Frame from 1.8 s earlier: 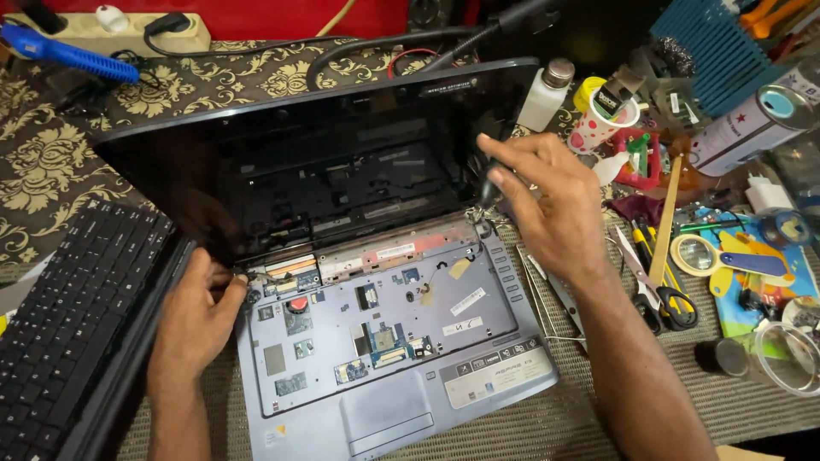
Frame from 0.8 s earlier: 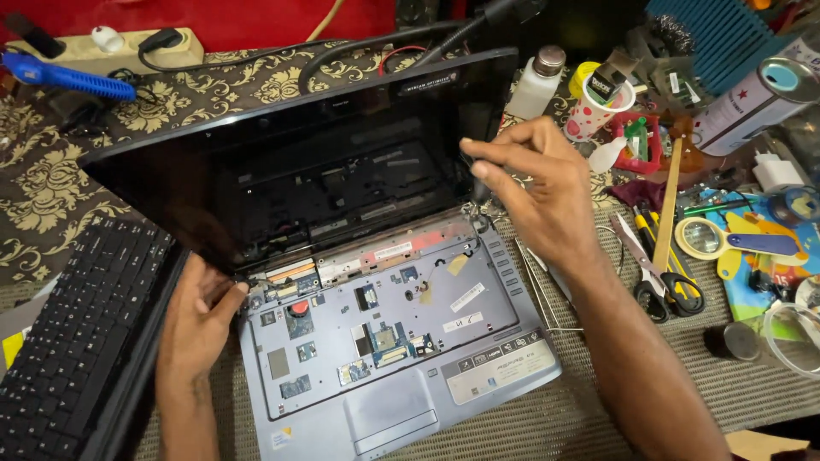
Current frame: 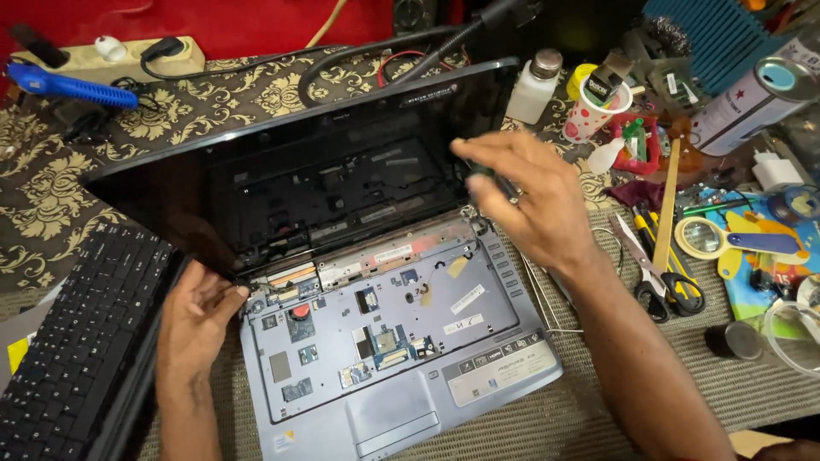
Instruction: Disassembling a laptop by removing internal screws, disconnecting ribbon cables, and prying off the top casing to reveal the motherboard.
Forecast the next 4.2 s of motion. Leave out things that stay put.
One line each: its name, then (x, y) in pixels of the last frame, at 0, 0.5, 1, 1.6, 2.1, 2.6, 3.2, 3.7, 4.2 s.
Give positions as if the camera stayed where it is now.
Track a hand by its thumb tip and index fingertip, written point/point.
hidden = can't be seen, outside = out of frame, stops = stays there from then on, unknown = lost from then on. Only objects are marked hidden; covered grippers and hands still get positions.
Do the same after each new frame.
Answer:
green-handled screwdriver: (484, 183) (478, 185) (475, 190) (479, 190) (481, 184) (480, 181) (481, 184) (475, 190) (564, 143)
black laptop screen: (318, 169) (313, 166) (315, 166) (314, 166) (314, 165) (314, 164) (314, 164) (313, 166) (309, 155)
left hand: (249, 293)/(238, 262) (248, 290)/(237, 261) (246, 291)/(231, 287) (248, 291)/(237, 271) (245, 289)/(217, 295) (246, 288)/(237, 269) (246, 288)/(231, 283) (246, 290)/(237, 257) (234, 285)/(215, 286)
right hand: (473, 180)/(460, 148) (477, 180)/(459, 144) (489, 180)/(456, 151) (456, 197)/(450, 161) (470, 180)/(457, 146) (492, 167)/(475, 128) (503, 169)/(468, 147) (475, 181)/(457, 146) (548, 138)/(595, 78)

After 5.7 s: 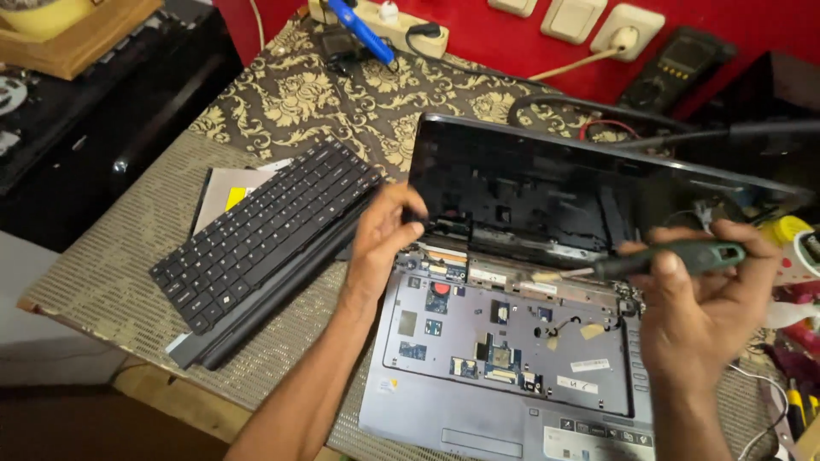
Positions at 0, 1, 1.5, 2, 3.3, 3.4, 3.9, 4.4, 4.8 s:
green-handled screwdriver: (647, 261) (533, 225) (598, 359) outside outside stops
metal tweezers: (670, 391) (670, 391) (670, 391) (670, 391) (742, 385) (717, 374) (507, 262) (480, 253) (480, 253)
black laptop screen: (583, 199) (584, 184) (573, 202) (506, 182) (538, 176) (532, 177) (525, 175) (511, 184) (517, 184)
left hand: (422, 232)/(422, 216) (440, 253)/(436, 238) (409, 207)/(402, 171) (377, 198)/(369, 176) (399, 187)/(409, 167) stops
right hand: (665, 250)/(719, 236) (532, 219)/(581, 188) (575, 366)/(593, 322) outside (732, 376)/(734, 378) (711, 369)/(696, 349) (470, 269)/(464, 259) (455, 256)/(452, 253) (452, 259)/(450, 253)

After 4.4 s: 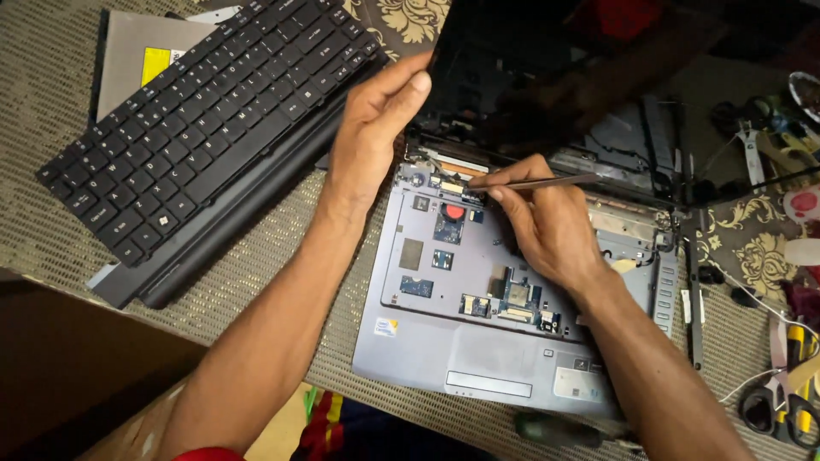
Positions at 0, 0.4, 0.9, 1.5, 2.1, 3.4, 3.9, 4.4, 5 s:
metal tweezers: (532, 183) (531, 184) (531, 191) (531, 187) (523, 170) (506, 173) (540, 175) (533, 185) (529, 190)
black laptop screen: (615, 83) (625, 85) (620, 98) (624, 99) (616, 81) (624, 85) (638, 79) (632, 83) (639, 68)
right hand: (496, 187)/(489, 179) (491, 190)/(486, 180) (493, 193)/(489, 183) (492, 188)/(490, 179) (466, 187)/(486, 177) (459, 182)/(478, 177) (491, 192)/(506, 182) (488, 190)/(497, 179) (474, 190)/(474, 176)

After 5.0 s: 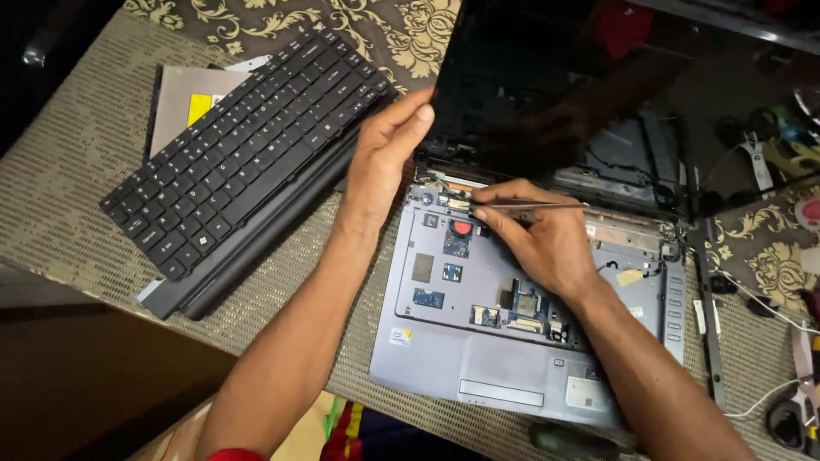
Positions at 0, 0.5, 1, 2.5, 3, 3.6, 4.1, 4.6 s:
metal tweezers: (528, 206) (486, 188) (512, 211) (435, 187) (532, 215) (743, 324) (714, 359) (714, 359)
black laptop screen: (615, 96) (626, 98) (614, 96) (604, 107) (610, 108) (615, 110) (644, 111) (597, 101)
left hand: (441, 110)/(460, 85) (437, 111)/(459, 85) (430, 116)/(444, 83) (433, 120)/(448, 87) (433, 118)/(448, 87) (430, 105)/(417, 74) (454, 101)/(460, 73) (442, 97)/(427, 126)
right hand: (478, 208)/(477, 195) (476, 186)/(470, 181) (523, 221)/(491, 215) (477, 190)/(471, 189) (507, 228)/(521, 200) (738, 349)/(729, 342) (748, 324)/(750, 308) (716, 237)/(705, 241)

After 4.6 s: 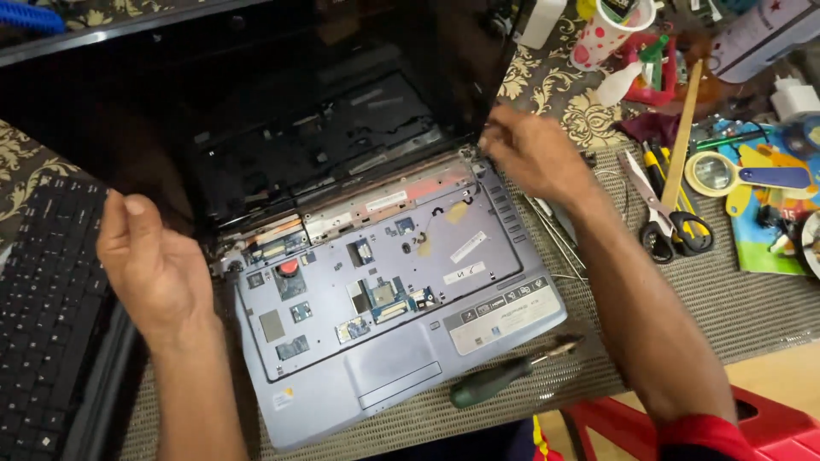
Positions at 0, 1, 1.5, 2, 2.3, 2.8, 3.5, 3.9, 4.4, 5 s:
black laptop screen: (282, 109) (314, 61) (342, 134) (116, 264) (44, 309) (26, 317) (49, 307) (70, 301) (5, 285) (45, 257)
left hand: (136, 196)/(138, 230) (125, 232)/(123, 250) (144, 288)/(134, 239) outside outside outside outside outside outside outside
right hand: (490, 140)/(487, 147) (538, 107)/(539, 83) unknown

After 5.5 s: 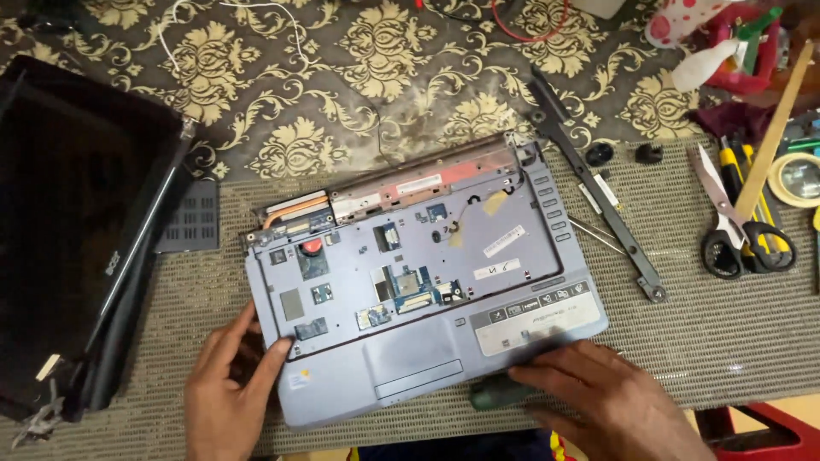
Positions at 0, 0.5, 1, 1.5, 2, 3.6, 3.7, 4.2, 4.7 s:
green-handled screwdriver: (506, 392) (669, 274) (684, 243) (690, 238) stops
metal tweezers: (596, 236) (596, 236) (596, 236) (596, 236) (616, 235) (598, 187) stops
silver-blue laptop base: (416, 279) (412, 292) (416, 291) (417, 286) (418, 284) (360, 245) (337, 255) (386, 283) (383, 270)
left hand: (282, 350)/(250, 304) (283, 340)/(251, 309) (299, 374)/(255, 322) (329, 449)/(259, 347) (289, 376)/(258, 329) (292, 340)/(295, 305) (249, 346)/(263, 317) (317, 343)/(313, 320) (320, 378)/(333, 355)
right hand: (531, 415)/(517, 372) (662, 312)/(690, 300) (673, 257)/(701, 229) (576, 297)/(585, 251) (578, 293)/(597, 244) (441, 364)/(430, 319) (433, 377)/(423, 333) (428, 431)/(387, 415) (591, 238)/(586, 215)

